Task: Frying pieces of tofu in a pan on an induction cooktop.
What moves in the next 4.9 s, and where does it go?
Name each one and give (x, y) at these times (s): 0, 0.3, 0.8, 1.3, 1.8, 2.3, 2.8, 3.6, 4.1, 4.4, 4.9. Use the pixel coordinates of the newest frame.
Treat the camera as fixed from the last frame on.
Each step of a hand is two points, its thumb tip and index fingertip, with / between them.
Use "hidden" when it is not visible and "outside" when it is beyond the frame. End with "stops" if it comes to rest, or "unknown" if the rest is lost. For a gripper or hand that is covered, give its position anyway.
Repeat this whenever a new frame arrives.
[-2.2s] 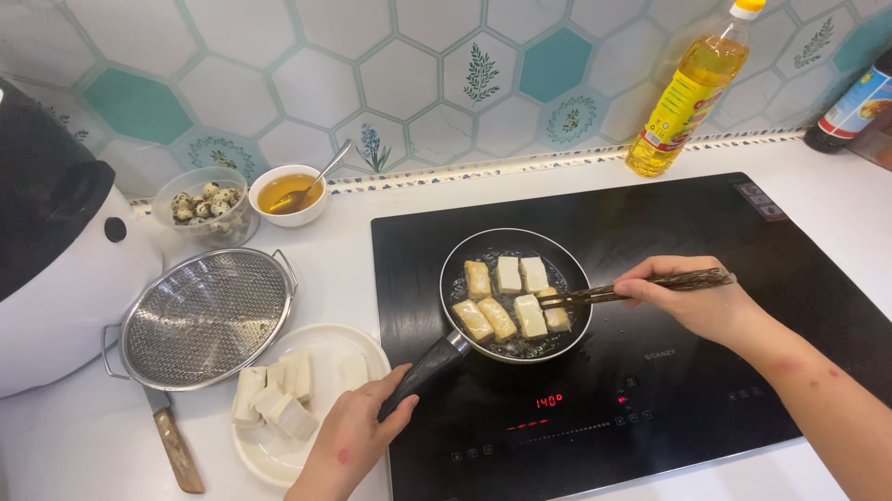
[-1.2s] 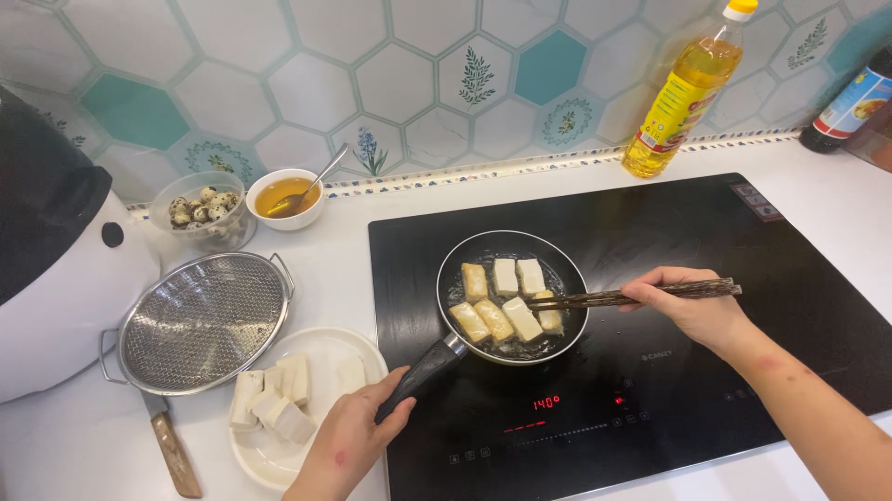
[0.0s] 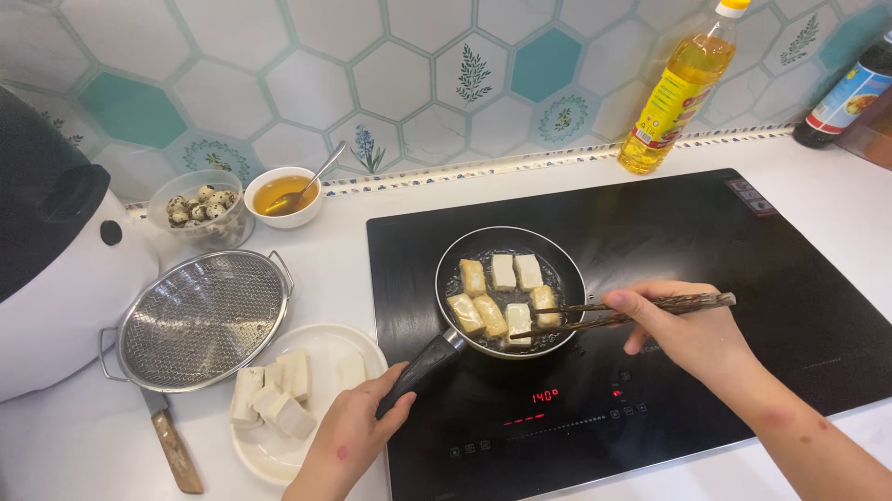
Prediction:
dark wooden chopstick: (630, 308) (612, 332) (628, 330) (658, 265) (629, 267) (620, 309) (578, 319) (602, 290) (596, 299) (599, 295) (591, 288)
dark wooden chopstick: (622, 317) (609, 337) (623, 336) (653, 259) (625, 260) (615, 304) (574, 326) (598, 297) (593, 305) (597, 299) (588, 292)
rectangular tofu piece: (519, 323) (519, 323) (520, 303) (522, 291) (505, 288) (524, 320) stops
right hand: (615, 299)/(606, 301) (579, 336)/(573, 324) (616, 324)/(605, 318) (672, 227)/(648, 252) (631, 260)/(620, 251) (604, 291)/(597, 302) (568, 331)/(560, 318) (593, 295)/(583, 287) (588, 294)/(583, 291) (593, 284)/(584, 287) (584, 277)/(579, 278)

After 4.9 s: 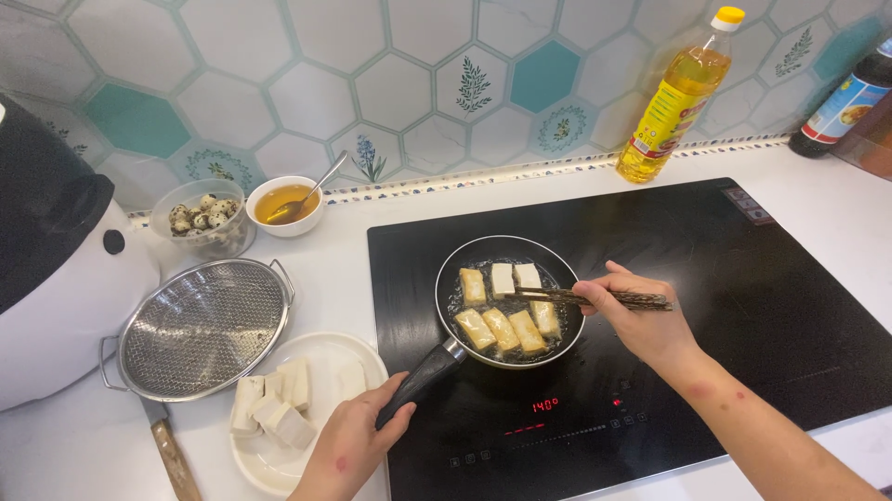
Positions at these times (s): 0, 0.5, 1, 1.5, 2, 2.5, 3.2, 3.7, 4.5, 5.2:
dark wooden chopstick: (591, 296) (602, 312) (605, 302) (605, 296) (612, 313) (599, 317) (614, 295) (609, 272) (612, 276) (602, 283)
dark wooden chopstick: (588, 301) (598, 317) (602, 299) (602, 293) (608, 309) (599, 313) (612, 291) (607, 268) (608, 273) (599, 285)
right hand: (584, 286)/(579, 287) (594, 302)/(586, 308) (604, 286)/(591, 296) (604, 277)/(592, 292) (610, 297)/(596, 306) (597, 306)/(584, 315) (612, 283)/(608, 289) (603, 263)/(599, 268) (607, 268)/(602, 272) (596, 276)/(592, 282)

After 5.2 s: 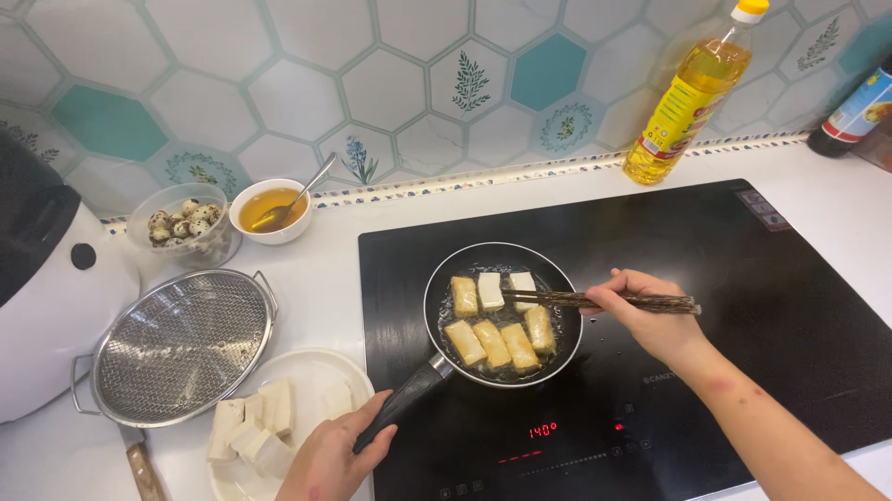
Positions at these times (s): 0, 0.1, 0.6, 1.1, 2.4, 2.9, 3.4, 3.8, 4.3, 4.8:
dark wooden chopstick: (602, 299) (606, 301) (603, 297) (611, 276) (573, 252) (604, 261) (588, 271) (587, 274) (588, 300) (611, 319)
dark wooden chopstick: (599, 302) (603, 304) (600, 294) (608, 270) (556, 246) (453, 234) (441, 240) (422, 244) (577, 290) (606, 331)
left hand: (392, 436)/(388, 388) (391, 434)/(388, 386) (391, 430)/(387, 384) (393, 431)/(384, 397) (523, 272)/(531, 259) (469, 254)/(469, 249) (462, 262)/(464, 258) (447, 259)/(445, 254) (512, 287)/(549, 264) (413, 390)/(414, 354)
right hand: (596, 293)/(592, 298) (598, 294)/(593, 301) (601, 285)/(596, 294) (601, 264)/(591, 267) (542, 253)/(546, 237) (618, 219)/(611, 240) (602, 238)/(598, 257) (596, 243)/(595, 260) (564, 312)/(547, 253) (597, 327)/(596, 316)

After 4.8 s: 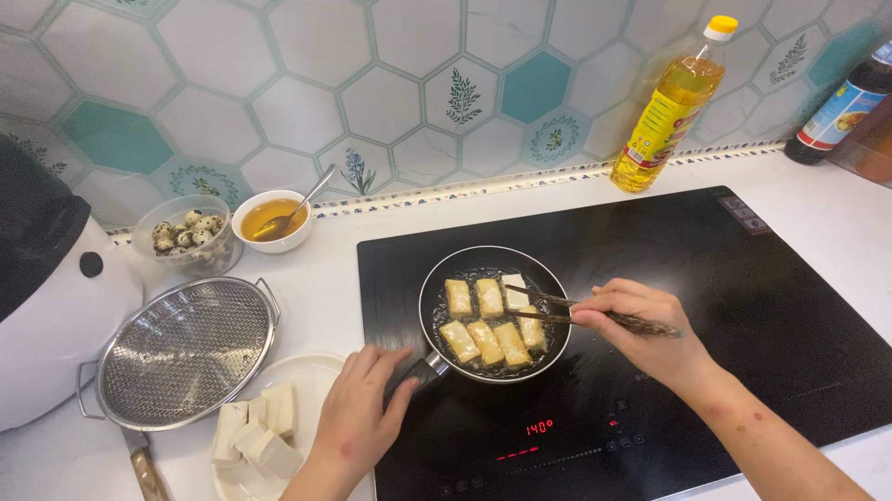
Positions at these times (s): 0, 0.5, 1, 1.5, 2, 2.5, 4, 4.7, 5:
dark wooden chopstick: (594, 310) (575, 323) (569, 329) (570, 336) (567, 340) (571, 336) (583, 288) (598, 315) (609, 320)
dark wooden chopstick: (590, 321) (572, 330) (566, 334) (567, 339) (564, 343) (569, 337) (581, 291) (605, 308) (613, 308)
left hand: (410, 382)/(410, 349) (397, 422)/(386, 378) stops
right hand: (581, 318)/(580, 307) (559, 341)/(555, 325) (552, 345)/(554, 330) (555, 364)/(551, 339) (551, 368)/(547, 342) (559, 358)/(551, 335) (571, 292)/(567, 283) (596, 298)/(584, 299) (615, 299)/(599, 300)

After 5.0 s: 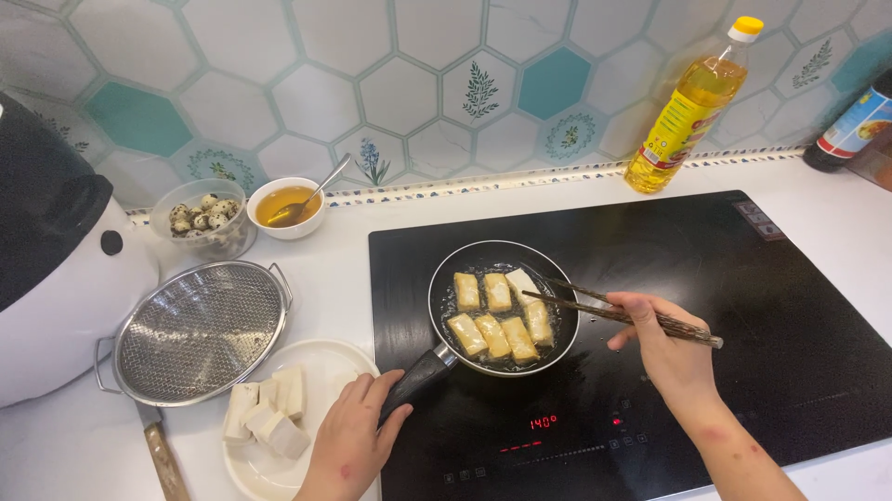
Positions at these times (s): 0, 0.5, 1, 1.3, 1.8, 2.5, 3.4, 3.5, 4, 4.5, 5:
dark wooden chopstick: (623, 319) (627, 312) (631, 301) (637, 299) (598, 333) (623, 321) (632, 319) (641, 317) (635, 316) (599, 317) (582, 326)
dark wooden chopstick: (627, 306) (625, 307) (628, 298) (634, 293) (600, 328) (627, 314) (628, 313) (635, 311) (631, 311) (603, 315) (583, 321)
right hand: (630, 298)/(613, 298) (634, 291)/(612, 302) (681, 270)/(623, 293) (643, 282)/(620, 285) (575, 340)/(575, 315) (616, 320)/(613, 301) (681, 296)/(633, 313) (689, 290)/(638, 309) (648, 292)/(623, 302) (589, 320)/(584, 308) (570, 334)/(564, 318)

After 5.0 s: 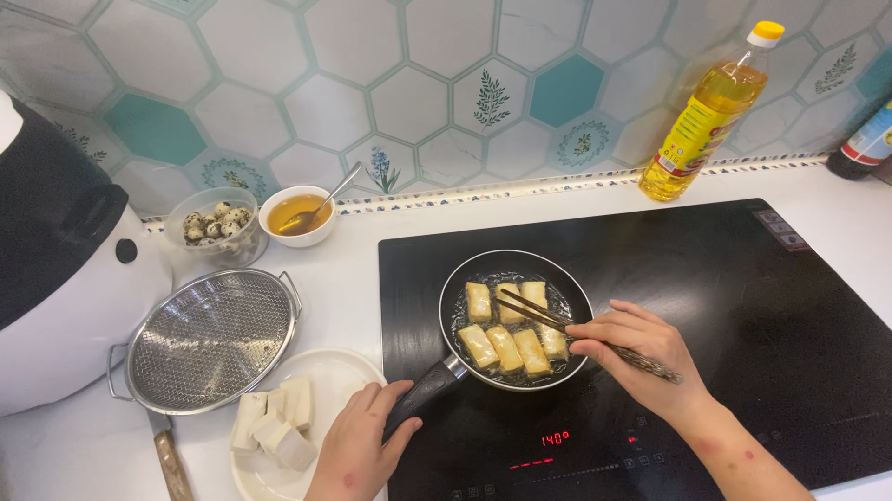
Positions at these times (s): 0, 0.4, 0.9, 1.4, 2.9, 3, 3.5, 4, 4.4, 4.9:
dark wooden chopstick: (591, 338) (570, 341) (581, 362) (615, 355) (659, 338) (664, 328) (599, 317) (641, 310) (646, 332) (616, 344)
dark wooden chopstick: (592, 333) (571, 334) (577, 355) (610, 349) (655, 333) (662, 323) (598, 313) (640, 304) (647, 325) (621, 338)
right hand: (578, 346)/(573, 330) (561, 351)/(556, 332) (584, 342)/(570, 358) (627, 324)/(610, 347) (678, 293)/(658, 325) (685, 287)/(662, 317) (600, 307)/(591, 310) (649, 292)/(629, 297) (645, 326)/(640, 313) (600, 346)/(598, 323)

